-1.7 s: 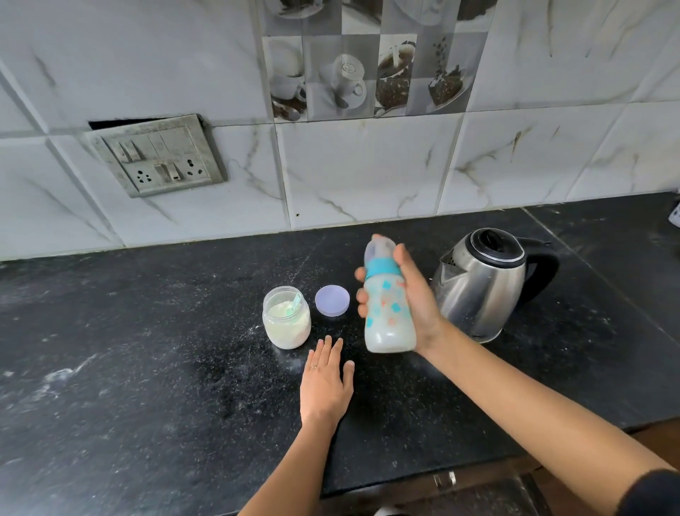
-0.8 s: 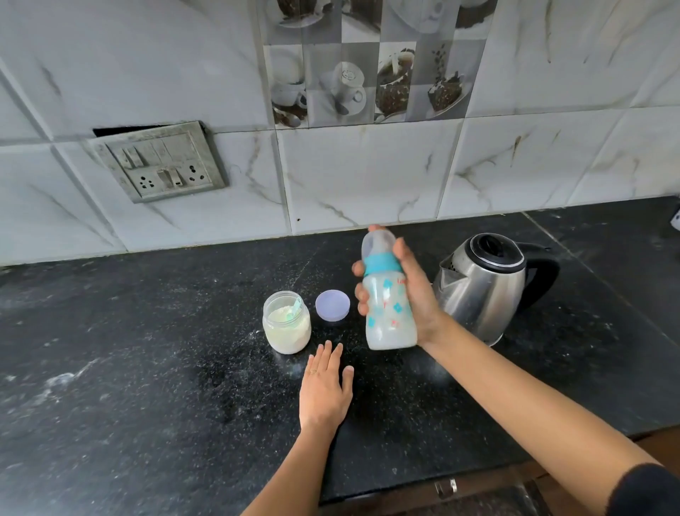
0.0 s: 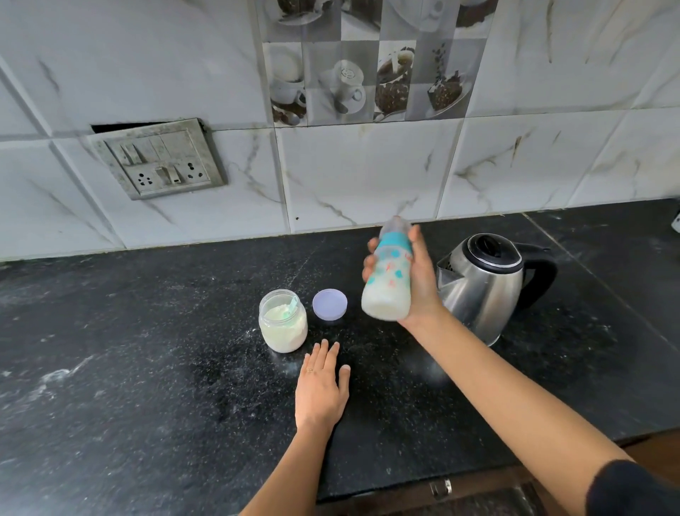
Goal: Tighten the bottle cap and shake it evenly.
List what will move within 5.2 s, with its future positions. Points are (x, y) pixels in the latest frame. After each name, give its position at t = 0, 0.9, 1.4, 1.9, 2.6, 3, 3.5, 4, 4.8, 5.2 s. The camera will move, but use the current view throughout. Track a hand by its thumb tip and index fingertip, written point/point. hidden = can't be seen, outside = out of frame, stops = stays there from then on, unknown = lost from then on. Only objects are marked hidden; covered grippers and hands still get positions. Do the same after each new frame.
baby bottle with blue collar and clear cap: (390, 273) (381, 291) (382, 295) (389, 288) (398, 274) (394, 275) (384, 295) (386, 290) (392, 290) (397, 279)
right hand: (405, 225)/(374, 242) (393, 235)/(359, 248) (394, 239)/(362, 248) (402, 238)/(370, 250) (415, 224)/(384, 241) (407, 226)/(375, 242) (392, 238)/(362, 251) (398, 237)/(365, 248) (402, 237)/(373, 243) (414, 232)/(381, 247)

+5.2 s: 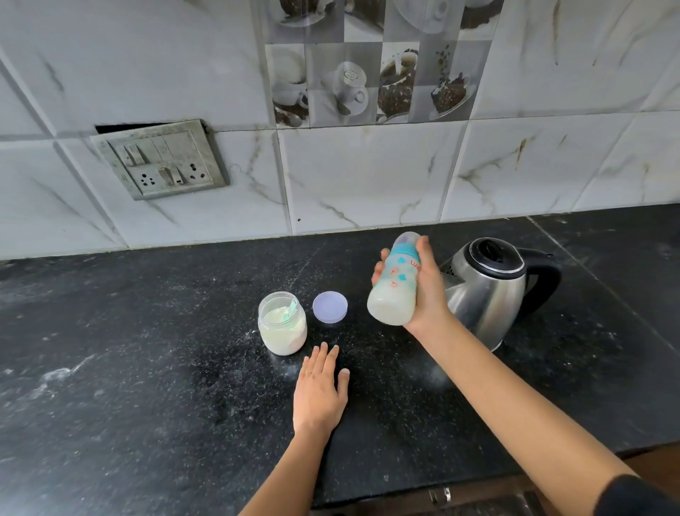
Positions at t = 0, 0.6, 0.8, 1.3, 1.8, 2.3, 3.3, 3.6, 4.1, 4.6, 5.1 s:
baby bottle with blue collar and clear cap: (396, 283) (391, 281) (384, 315) (393, 280) (382, 315) (383, 283) (381, 289) (385, 288) (384, 259) (379, 283) (385, 280)
right hand: (414, 236)/(381, 251) (407, 232)/(371, 247) (393, 253)/(359, 252) (410, 230)/(376, 250) (386, 256)/(353, 253) (397, 254)/(364, 247) (379, 241)/(360, 224) (383, 237)/(360, 233) (392, 218)/(362, 228) (383, 233)/(359, 228) (390, 231)/(360, 240)

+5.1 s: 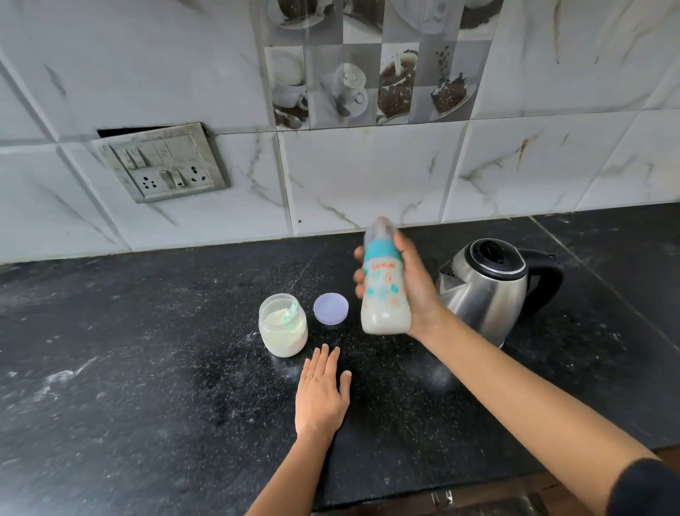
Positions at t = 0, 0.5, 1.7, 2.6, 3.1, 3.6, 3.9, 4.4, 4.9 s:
baby bottle with blue collar and clear cap: (385, 282) (381, 272) (374, 283) (376, 307) (373, 288) (378, 294) (378, 301) (374, 304) (383, 282)
right hand: (389, 232)/(359, 242) (386, 227)/(357, 239) (375, 236)/(346, 251) (372, 257)/(354, 256) (376, 244)/(355, 252) (380, 248)/(355, 256) (379, 252)/(358, 253) (377, 254)/(356, 254) (389, 240)/(364, 245)

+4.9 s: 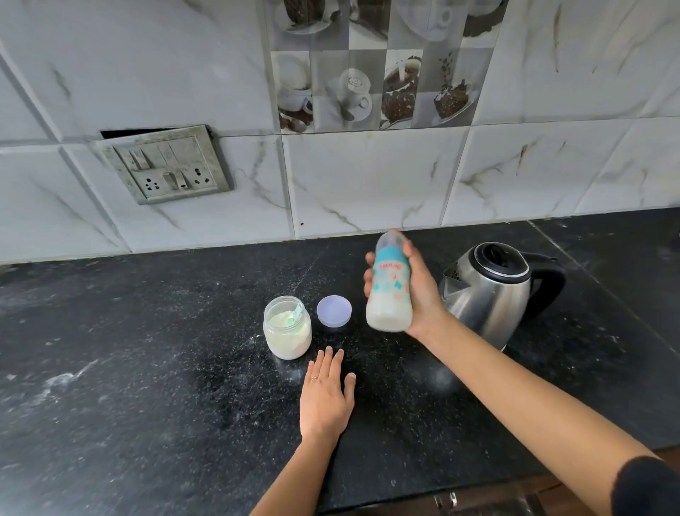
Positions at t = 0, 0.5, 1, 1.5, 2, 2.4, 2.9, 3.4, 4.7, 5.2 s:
baby bottle with blue collar and clear cap: (390, 285) (378, 320) (394, 282) (378, 326) (389, 290) (377, 310) (379, 278) (384, 279) (379, 284) (372, 316)
right hand: (396, 243)/(371, 248) (378, 268)/(361, 259) (401, 241)/(375, 252) (378, 273)/(362, 266) (401, 247)/(372, 258) (376, 260)/(356, 250) (389, 260)/(367, 263) (394, 256)/(370, 267) (381, 260)/(378, 225) (367, 317)/(366, 280)

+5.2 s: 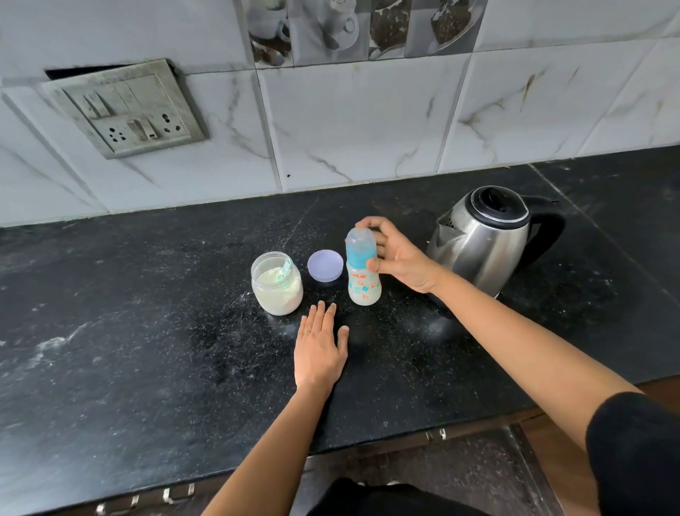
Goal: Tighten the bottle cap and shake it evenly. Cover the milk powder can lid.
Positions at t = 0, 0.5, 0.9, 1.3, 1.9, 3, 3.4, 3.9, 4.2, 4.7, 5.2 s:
baby bottle with blue collar and clear cap: (362, 268) (367, 287) (368, 289) (355, 276) stops
round lavender lid: (325, 265) (325, 265) (325, 265) (325, 265) (310, 263) (270, 266) stops
left hand: (341, 323)/(329, 300) (341, 324)/(328, 300) (341, 323)/(329, 300) (340, 324)/(328, 301) (283, 302)/(232, 282) (297, 293)/(263, 261) (298, 296)/(263, 264) (301, 292)/(264, 267) (298, 293)/(259, 265) stops
right hand: (356, 269)/(355, 231) (381, 287)/(361, 260) (365, 294)/(365, 255) (370, 289)/(367, 243) (308, 280)/(313, 237) (273, 291)/(263, 243) (262, 294)/(286, 250) (248, 269)/(275, 247) (280, 286)/(250, 253) (271, 283)/(257, 256) (260, 284)/(275, 252)

